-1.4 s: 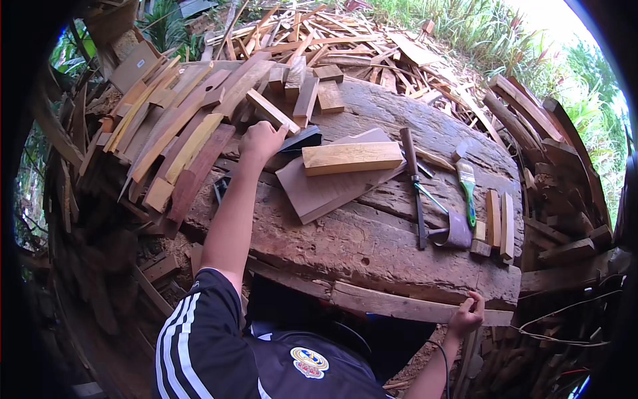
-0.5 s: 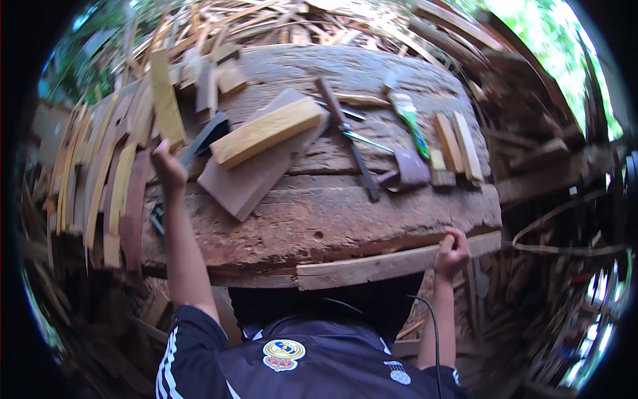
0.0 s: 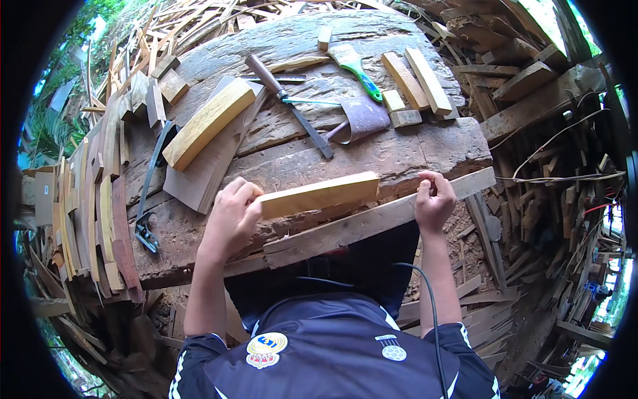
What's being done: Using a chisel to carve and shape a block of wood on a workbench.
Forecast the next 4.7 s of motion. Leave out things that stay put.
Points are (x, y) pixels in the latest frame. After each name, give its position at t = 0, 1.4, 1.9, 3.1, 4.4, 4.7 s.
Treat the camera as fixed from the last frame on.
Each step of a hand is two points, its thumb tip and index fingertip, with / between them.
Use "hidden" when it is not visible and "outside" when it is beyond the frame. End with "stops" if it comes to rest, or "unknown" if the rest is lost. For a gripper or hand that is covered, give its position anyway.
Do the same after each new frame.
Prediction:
yellow rectangular wood block: (319, 196) (300, 200) (305, 197) (298, 200) (317, 197) (322, 197)
long chisel with dark wooden handle: (287, 102) (287, 102) (287, 102) (287, 102) (430, 135) (441, 157)
left hand: (263, 213)/(261, 206) (197, 202)/(177, 188) (236, 185)/(208, 166) (150, 216)/(131, 211) (304, 215)/(295, 196) (309, 215)/(298, 197)
right hand: (429, 179)/(424, 175) (347, 180)/(346, 163) (353, 180)/(354, 168) (351, 176)/(348, 169) (426, 141)/(396, 151) (439, 133)/(429, 165)

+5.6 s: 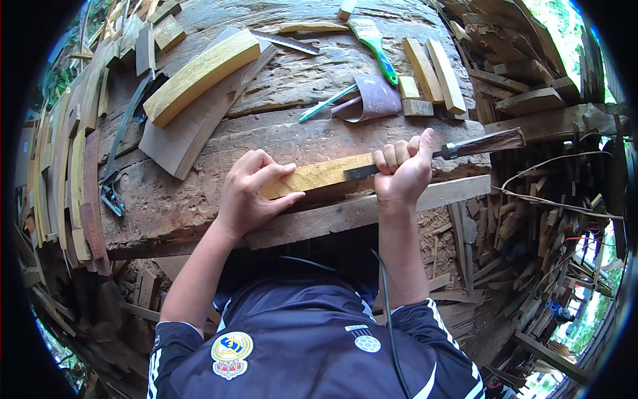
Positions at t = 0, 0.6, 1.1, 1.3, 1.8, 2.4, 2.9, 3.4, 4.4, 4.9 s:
yellow rectangular wood block: (319, 177) (320, 176) (321, 176) (319, 176) (321, 177) (317, 176) (321, 176) (320, 174) (316, 175) (333, 165)
long chisel with dark wooden handle: (441, 154) (458, 164) (449, 152) (461, 156) (445, 148) (448, 145) (455, 151) (450, 153) (426, 155) (449, 150)
left hand: (298, 195)/(289, 171) (301, 195)/(293, 172) (299, 194)/(291, 170) (300, 193)/(292, 171) (299, 194)/(291, 170) (299, 193)/(291, 172) (302, 192)/(294, 170) (301, 191)/(292, 169) (295, 194)/(289, 169) (282, 197)/(272, 175)
right hand: (439, 132)/(419, 159) (456, 141)/(435, 165) (446, 129)/(425, 155) (456, 132)/(436, 154) (441, 126)/(421, 149) (447, 125)/(424, 150) (450, 127)/(430, 153) (444, 131)/(423, 156) (421, 133)/(400, 163) (447, 129)/(428, 154)

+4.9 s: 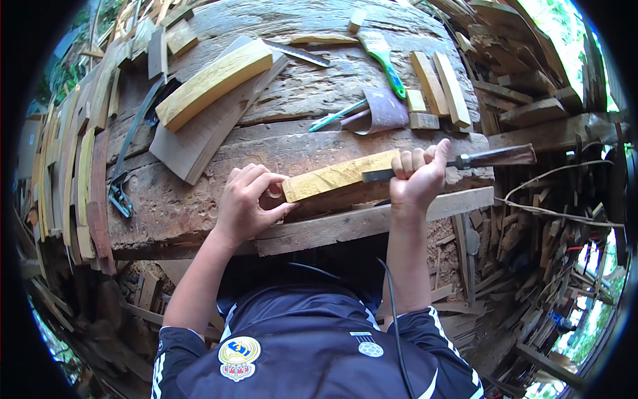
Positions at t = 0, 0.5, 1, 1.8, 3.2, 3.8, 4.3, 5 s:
long chisel with dark wooden handle: (454, 163) (453, 156) (458, 159) (472, 152) (418, 140) (433, 137) (450, 148) (428, 153)
right hand: (452, 142)/(433, 166) (449, 137)/(429, 162) (457, 138)/(439, 162) (469, 132)/(451, 153) (416, 119)/(399, 145) (430, 120)/(412, 145) (451, 130)/(434, 152) (425, 133)/(407, 161)

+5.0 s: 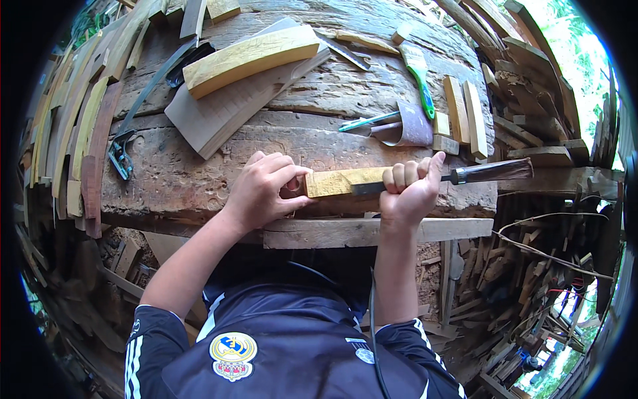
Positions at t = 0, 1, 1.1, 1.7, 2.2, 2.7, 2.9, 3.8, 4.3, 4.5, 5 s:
long chisel with dark wooden handle: (449, 178) (457, 181) (445, 176) (432, 170) (445, 176) (454, 178) (445, 168) (443, 164) (426, 162) (420, 159) (433, 168)
right hand: (449, 158)/(428, 181) (458, 160)/(437, 181) (443, 156)/(421, 181) (430, 150)/(408, 178) (440, 154)/(417, 180) (454, 155)/(432, 178) (445, 147)/(423, 172) (441, 143)/(419, 165) (423, 140)/(400, 164) (419, 140)/(397, 165) (433, 151)/(412, 173)

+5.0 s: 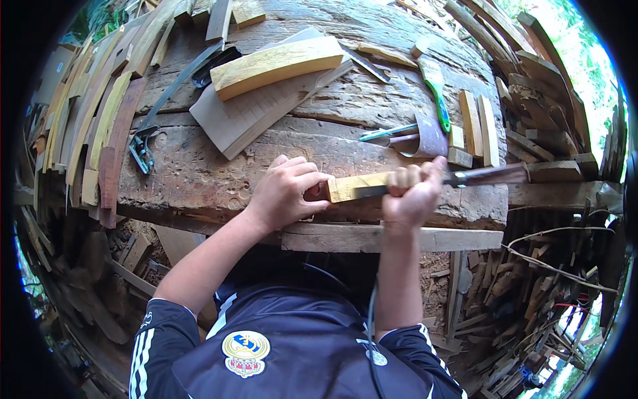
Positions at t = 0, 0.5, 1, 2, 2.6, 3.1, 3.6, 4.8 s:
long chisel with dark wooden handle: (448, 180) (451, 182) (484, 199) (490, 184) (483, 180) (482, 188) (466, 173) (480, 171)
right hand: (448, 163)/(427, 184) (449, 161)/(429, 183) (487, 178)/(471, 192) (490, 167)/(473, 182) (482, 163)/(464, 181) (480, 168)/(461, 185) (465, 155)/(446, 177) (483, 155)/(466, 168)

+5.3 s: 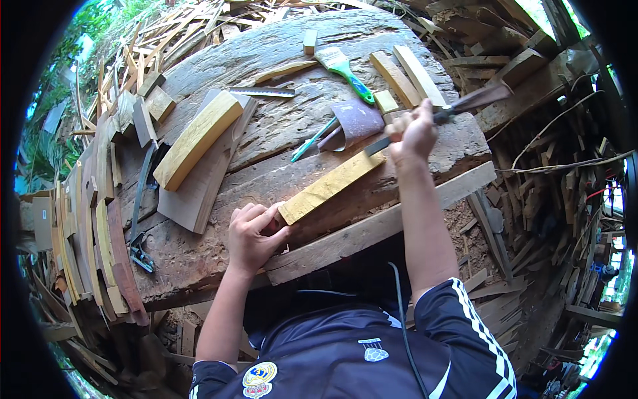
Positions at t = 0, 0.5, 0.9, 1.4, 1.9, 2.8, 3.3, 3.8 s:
long chisel with dark wooden handle: (438, 118) (434, 120) (425, 124) (377, 130) (392, 132) (438, 128) (442, 126) (398, 143)
right hand: (428, 101)/(417, 123) (423, 105)/(411, 124) (407, 108)/(395, 131) (368, 114)/(359, 147) (381, 117)/(373, 146) (428, 111)/(415, 134) (430, 110)/(418, 131) (390, 126)/(378, 158)

